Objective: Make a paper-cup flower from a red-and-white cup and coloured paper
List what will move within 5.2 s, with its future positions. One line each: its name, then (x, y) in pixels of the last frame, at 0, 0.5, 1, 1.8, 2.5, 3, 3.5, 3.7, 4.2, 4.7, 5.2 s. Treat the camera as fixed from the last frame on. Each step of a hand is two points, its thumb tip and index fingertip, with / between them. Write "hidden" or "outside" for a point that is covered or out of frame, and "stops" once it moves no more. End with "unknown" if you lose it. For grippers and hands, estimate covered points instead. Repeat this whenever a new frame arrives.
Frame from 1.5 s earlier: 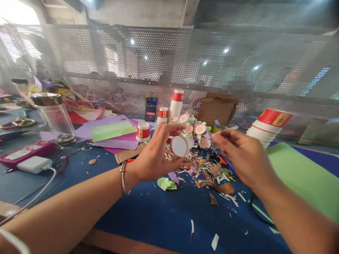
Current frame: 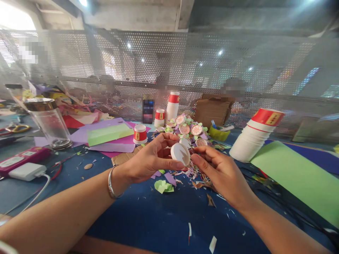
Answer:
white round paper cup base: (180, 155) (181, 161) (185, 162) (183, 163) (182, 160) (185, 164) (184, 165) (184, 165) (164, 162) (139, 177) (139, 177)
small metal snips: (191, 150) (188, 155) (191, 154) (189, 155) (190, 154) (190, 155) (192, 156) (192, 156) (189, 158) (187, 159) (183, 165)
left hand: (184, 168)/(177, 142) (186, 177)/(178, 148) (187, 179)/(179, 151) (184, 178)/(177, 150) (183, 172)/(178, 148) (186, 179)/(178, 151) (186, 179)/(178, 152) (185, 178)/(178, 152) (170, 161)/(173, 148) (147, 172)/(159, 176) (145, 136)/(147, 136)
right hand: (191, 156)/(188, 155) (189, 159)/(189, 162) (191, 159)/(191, 164) (190, 161)/(191, 166) (192, 158)/(191, 165) (192, 160)/(190, 164) (193, 161)/(193, 166) (193, 161)/(194, 167) (201, 150)/(201, 157) (185, 161)/(187, 164) (183, 166)/(188, 168)

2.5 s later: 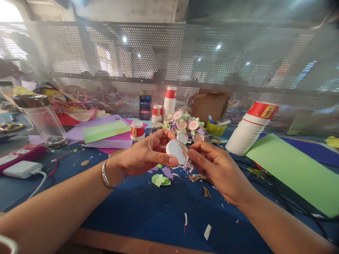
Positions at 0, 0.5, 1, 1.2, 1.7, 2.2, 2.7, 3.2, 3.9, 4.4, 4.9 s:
white round paper cup base: (177, 152) (179, 156) (179, 157) (179, 157) (160, 155) (135, 172) stops
red-and-white paper cup: (137, 130) (137, 130) (137, 130) (137, 130) (137, 130) (137, 130) (137, 130) (137, 130) (142, 123) (157, 149) (154, 154)
small metal snips: (185, 147) (186, 148) (188, 149) (188, 149) (185, 151) (183, 153) (179, 158) (178, 162) (182, 160) hidden hidden
left hand: (178, 164)/(174, 142) (181, 170)/(174, 145) (181, 171)/(173, 145) (180, 170)/(174, 146) (166, 154)/(169, 142) (144, 167)/(156, 170) (141, 131)/(144, 132) (150, 112)/(151, 118) (146, 121)/(145, 115) (170, 148)/(168, 134) (174, 165)/(165, 126)
right hand: (187, 151)/(186, 158) (188, 153)/(186, 157) (189, 154)/(188, 159) (189, 154)/(189, 160) (196, 143)/(197, 150) (181, 154)/(184, 158) (180, 159)/(185, 161) (176, 170)/(181, 170) (179, 164)/(183, 165) (182, 149)/(186, 157) (178, 155)/(179, 152)

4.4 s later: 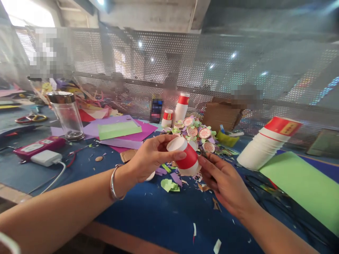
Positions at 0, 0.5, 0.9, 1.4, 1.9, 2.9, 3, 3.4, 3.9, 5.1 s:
red-and-white paper cup: (184, 156) (177, 160) (182, 163) (182, 167) (175, 153) (177, 153) (177, 153) (180, 157) (184, 162) (177, 158)
left hand: (188, 154)/(184, 140) (189, 172)/(182, 132) (194, 179)/(188, 139) (192, 183)/(187, 162) (187, 161)/(179, 156) (182, 162)/(178, 142) (182, 163)/(178, 141) (183, 166)/(180, 146) (196, 166)/(194, 159) (186, 170)/(181, 159)
right hand: (198, 157)/(200, 165) (195, 162)/(194, 159) (193, 164)/(195, 156) (194, 165)/(193, 158) (193, 164)/(191, 165) (191, 167)/(191, 171) (192, 167)/(191, 172) (192, 167)/(191, 173) (198, 165)/(196, 174) (193, 167)/(194, 177)

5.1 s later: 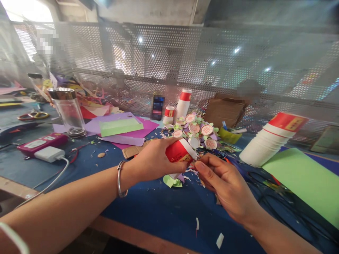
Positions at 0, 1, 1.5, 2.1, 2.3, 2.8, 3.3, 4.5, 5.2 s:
red-and-white paper cup: (180, 152) (181, 157) (184, 156) (187, 156) (183, 154) (179, 163) (177, 166) (181, 161) (177, 166)
left hand: (189, 166)/(184, 155) (187, 173)/(182, 163) (186, 170)/(185, 150) (187, 167)/(187, 138) (192, 167)/(189, 152) (190, 182)/(190, 166) (184, 184)/(185, 172) (187, 177)/(182, 160) (191, 180)/(187, 169)
right hand: (196, 162)/(197, 172) (193, 164)/(197, 177) (193, 163)/(195, 174) (196, 162)/(198, 174) (196, 163)/(197, 175) (192, 166)/(195, 178) (191, 170)/(194, 181) (191, 167)/(195, 178) (194, 170)/(199, 180)

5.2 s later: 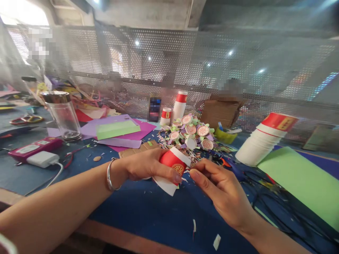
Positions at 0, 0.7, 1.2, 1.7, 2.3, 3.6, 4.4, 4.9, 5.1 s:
red-and-white paper cup: (173, 168) (171, 168) (174, 167) (186, 154) (178, 152) (179, 156) stops
left hand: (186, 182)/(182, 171) (180, 185)/(178, 177) (186, 170)/(186, 162) (174, 138)/(174, 157) (189, 147)/(190, 150) (183, 146)/(188, 157) (188, 149)/(187, 166) (188, 151)/(190, 162) (187, 148)/(192, 159)
right hand: (189, 171)/(194, 182) (184, 172)/(190, 182) (191, 168)/(194, 180) (204, 156)/(207, 169) (195, 158)/(201, 175) (195, 159)/(201, 175) (199, 157)/(201, 173) (198, 157)/(201, 172) (198, 156)/(198, 170)

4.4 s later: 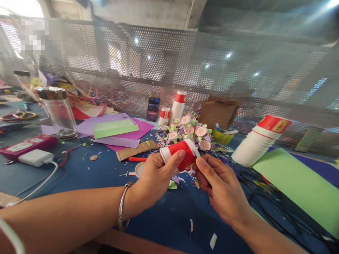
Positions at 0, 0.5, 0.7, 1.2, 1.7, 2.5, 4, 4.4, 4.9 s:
left hand: (187, 149)/(186, 166) (187, 151)/(189, 162) (187, 148)/(191, 159) (188, 152)/(190, 164) (195, 161)/(196, 161) (197, 163)/(196, 164) (188, 151)/(188, 160) (190, 153)/(188, 164) (193, 160)/(196, 165)

